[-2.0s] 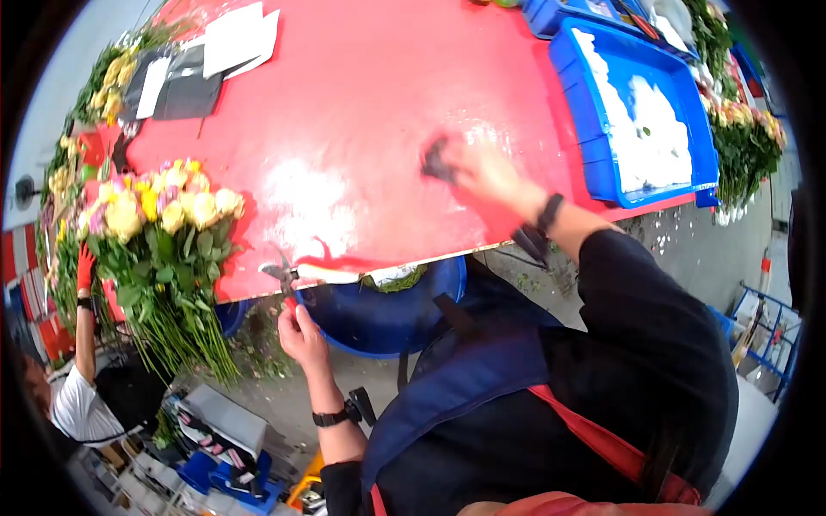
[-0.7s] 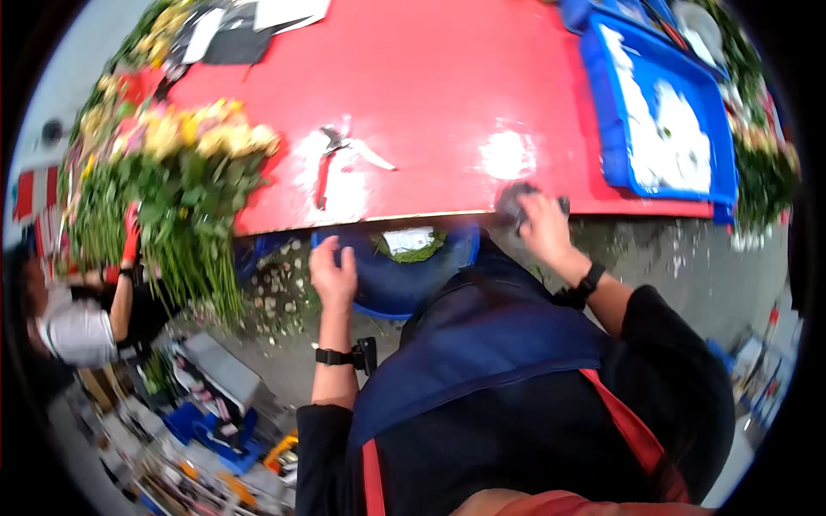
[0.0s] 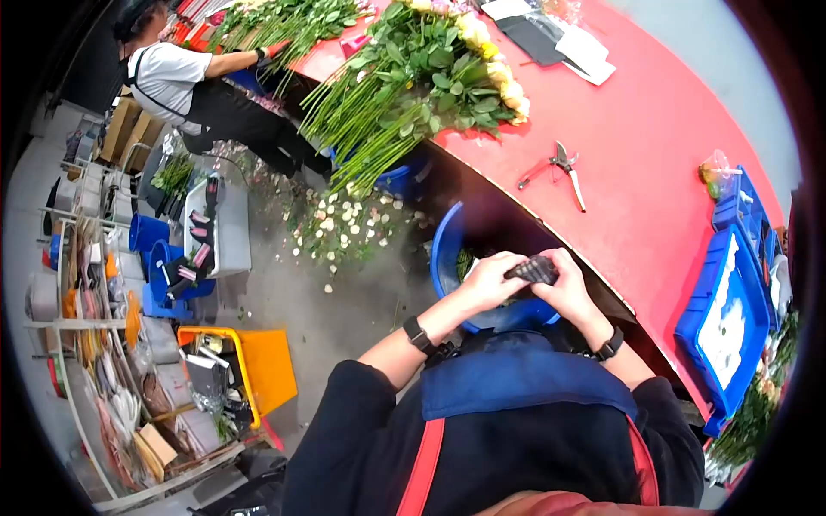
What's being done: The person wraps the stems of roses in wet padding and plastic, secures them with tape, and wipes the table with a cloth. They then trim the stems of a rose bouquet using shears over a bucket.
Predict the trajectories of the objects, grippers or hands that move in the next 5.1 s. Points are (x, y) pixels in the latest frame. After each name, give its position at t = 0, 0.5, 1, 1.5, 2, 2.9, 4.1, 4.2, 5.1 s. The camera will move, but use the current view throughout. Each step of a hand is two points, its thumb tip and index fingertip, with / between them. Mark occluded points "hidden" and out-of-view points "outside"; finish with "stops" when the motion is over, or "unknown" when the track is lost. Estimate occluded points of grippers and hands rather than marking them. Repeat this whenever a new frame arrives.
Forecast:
dark plaid cloth: (533, 270) (467, 292) (468, 263) (451, 237) (487, 214) (488, 227) (499, 276) (502, 280) (432, 292)
left hand: (526, 281)/(527, 260) (454, 257)/(488, 274) (458, 242)/(466, 244) (474, 229)/(481, 234) (512, 223)/(507, 221) (496, 219)/(498, 225) (503, 256)/(527, 259) (504, 273)/(519, 275) (418, 254)/(438, 263)
right hand: (540, 287)/(540, 261) (478, 306)/(483, 290) (482, 287)/(492, 235) (496, 260)/(481, 235) (486, 274)/(481, 258) (505, 236)/(487, 246) (519, 195)/(512, 207) (507, 192)/(495, 197) (437, 321)/(432, 320)

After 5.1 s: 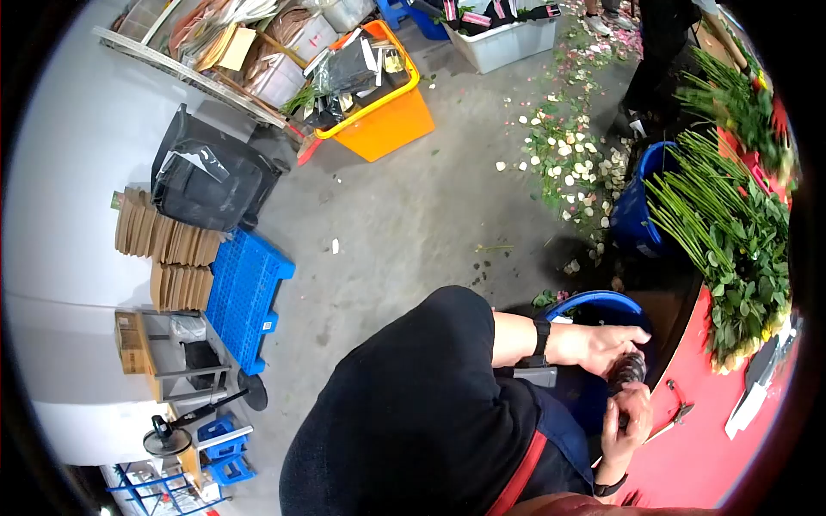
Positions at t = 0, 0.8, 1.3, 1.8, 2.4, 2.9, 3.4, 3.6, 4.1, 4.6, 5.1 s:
dark plaid cloth: (627, 374) hidden hidden (637, 374) (637, 405) (664, 445) outside outside (633, 511) outside (669, 452)
red and white pruning shears: (679, 414) (679, 414) (679, 414) (679, 414) (679, 414) (679, 414) (679, 414) (679, 414) (679, 414) (679, 412) (693, 392)
left hand: (649, 338)/(641, 360) (630, 452)/(626, 439) (582, 460)/(587, 450) (648, 361)/(651, 347) (633, 397)/(642, 380) (669, 431)/(663, 439) outside/(624, 515) outside (614, 466)/(615, 459) (673, 405)/(686, 393) (674, 394)/(675, 389)
right hand: (613, 399)/(619, 400) (659, 372)/(654, 372) (635, 370)/(632, 372) (638, 399)/(655, 391) (658, 410)/(658, 405) (645, 472)/(664, 469) outside outside (635, 498)/(641, 506) outside (657, 446)/(670, 444)

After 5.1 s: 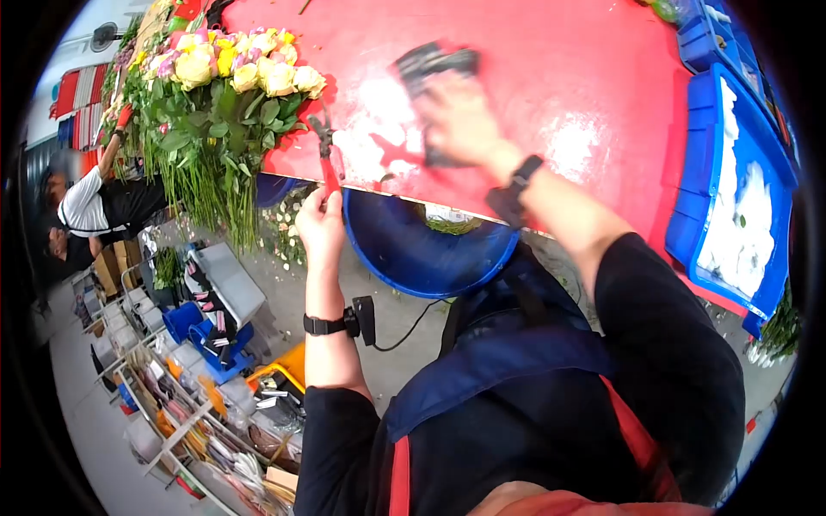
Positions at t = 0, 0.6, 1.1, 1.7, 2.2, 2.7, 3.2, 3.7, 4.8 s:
dark plaid cloth: (439, 93) (382, 97) (628, 159) (652, 181) (654, 202) stops
red and white pruning shears: (327, 150) (320, 198) (375, 137) (398, 131) stops
yellow and pink rose bouquet: (245, 129) (245, 129) (245, 129) (245, 129) (245, 129) (245, 129) (250, 118) (245, 188) (256, 313)
left hand: (336, 194)/(335, 189) (325, 240)/(321, 233) (355, 179)/(346, 183) (359, 172)/(354, 172) (251, 192)/(252, 189) (202, 149)/(186, 141) (226, 156)/(228, 139) (239, 247)/(233, 226) (270, 357)/(258, 324)
right hand: (435, 129)/(425, 101) (385, 132)/(373, 113) (616, 185)/(621, 154) (649, 205)/(649, 175) (430, 226)/(435, 213) (257, 147)/(263, 143) (241, 159)/(250, 146) (256, 224)/(255, 209) (272, 331)/(262, 299)

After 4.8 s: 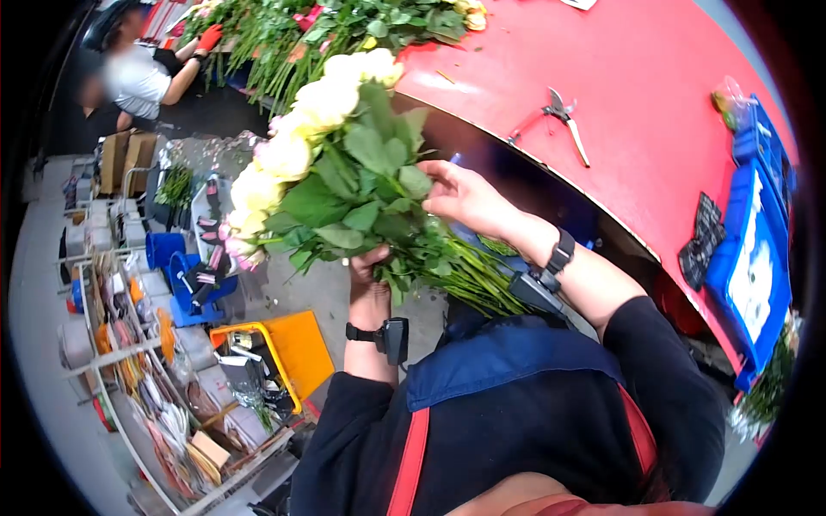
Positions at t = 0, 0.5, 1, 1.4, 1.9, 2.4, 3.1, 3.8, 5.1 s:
red and white pruning shears: (558, 117) (552, 111) (565, 135) (495, 260) (480, 235) (473, 247) (473, 248) (470, 249) (466, 241)
yellow and pink rose bouquet: (361, 206) (317, 203) (331, 168) (343, 155) (343, 159) (353, 160) (354, 168) (348, 174) (346, 174)
left hand: (384, 250)/(379, 209) (328, 220)/(324, 196) (318, 165)/(323, 157) (360, 167)/(350, 147) (362, 179)/(363, 154) (363, 163)/(356, 146) (364, 173)/(356, 157) (345, 176)/(346, 161) (334, 167)/(344, 159)
right hand: (427, 208)/(418, 175) (522, 124)/(571, 121) (562, 150)/(576, 144) (482, 279)/(487, 251) (468, 232)/(469, 225) (463, 256)/(460, 244) (462, 254)/(465, 236) (457, 263)/(458, 242) (452, 253)/(457, 234)

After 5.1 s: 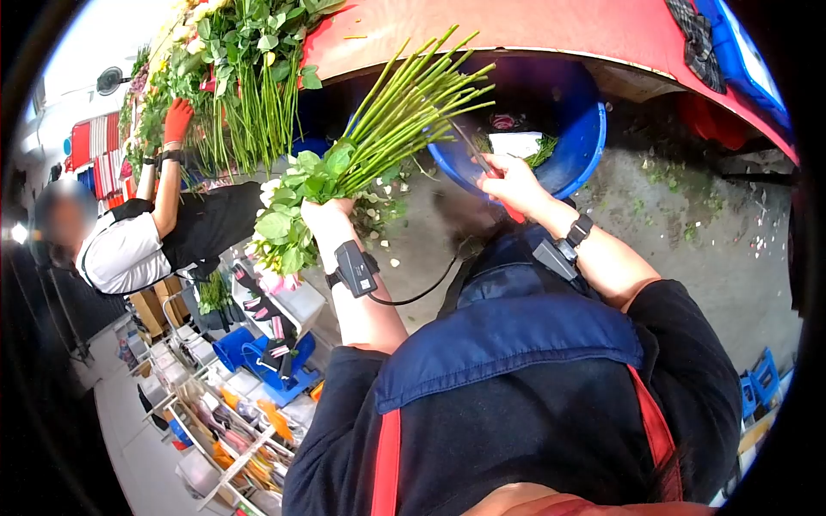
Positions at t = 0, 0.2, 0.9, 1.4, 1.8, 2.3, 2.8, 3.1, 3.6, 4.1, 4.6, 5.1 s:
red and white pruning shears: (484, 165) (483, 163) (490, 152) (492, 147) (503, 151) (501, 144) (502, 146) (508, 155) (496, 146) (480, 153) (477, 163) (466, 162)
yellow and pink rose bouquet: (333, 178) (334, 174) (339, 170) (344, 174) (345, 175) (353, 180) (355, 184) (355, 186) (356, 193) (351, 202) (343, 207) (337, 209)
left hand: (315, 178)/(320, 165) (313, 178)/(322, 166) (338, 170)/(328, 159) (323, 174)/(329, 159) (349, 181)/(342, 166) (369, 200)/(356, 177) (372, 202)/(359, 180) (370, 202)/(356, 182) (338, 193)/(348, 176) (341, 193)/(349, 176) (333, 199)/(339, 187) (326, 203)/(330, 193)
right hand: (477, 185)/(470, 164) (469, 173)/(465, 141) (484, 176)/(476, 136) (484, 167)/(476, 132) (502, 176)/(489, 157) (494, 168)/(478, 141) (491, 167)/(480, 133) (500, 180)/(492, 159) (496, 176)/(486, 149) (482, 172)/(470, 143) (482, 184)/(477, 157) (472, 180)/(469, 171)

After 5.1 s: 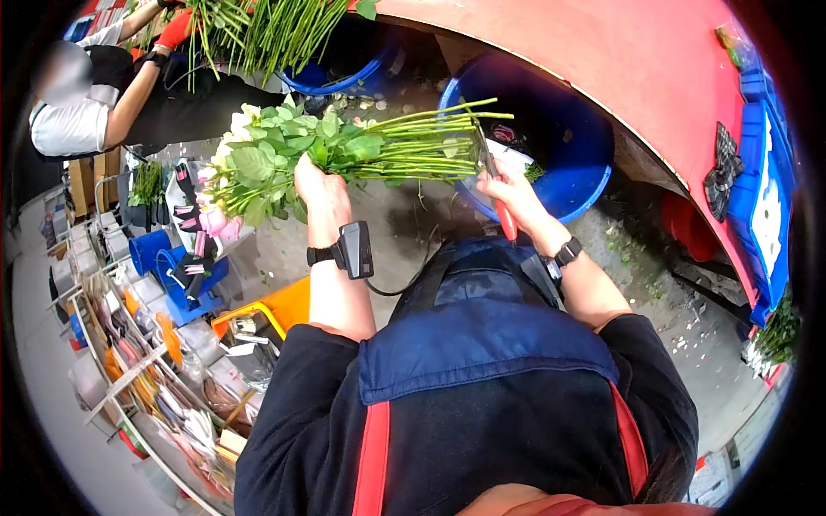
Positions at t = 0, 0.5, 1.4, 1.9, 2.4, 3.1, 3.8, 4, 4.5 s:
red and white pruning shears: (492, 172) (498, 162) (728, 143) (733, 171) (640, 71) (620, 74) (619, 67) stops
yellow and pink rose bouquet: (323, 152) (318, 156) (721, 59) (706, 78) (701, 70) stops
left hand: (313, 141)/(321, 132) (311, 151)/(313, 145) (719, 49)/(718, 54) (706, 52)/(678, 41) (536, 50)/(526, 47) outside outside outside outside
right hand: (478, 187)/(477, 176) (494, 182)/(495, 171) (714, 142)/(729, 140) (724, 166)/(736, 165) (624, 79)/(647, 73) (609, 75)/(637, 70) outside outside outside

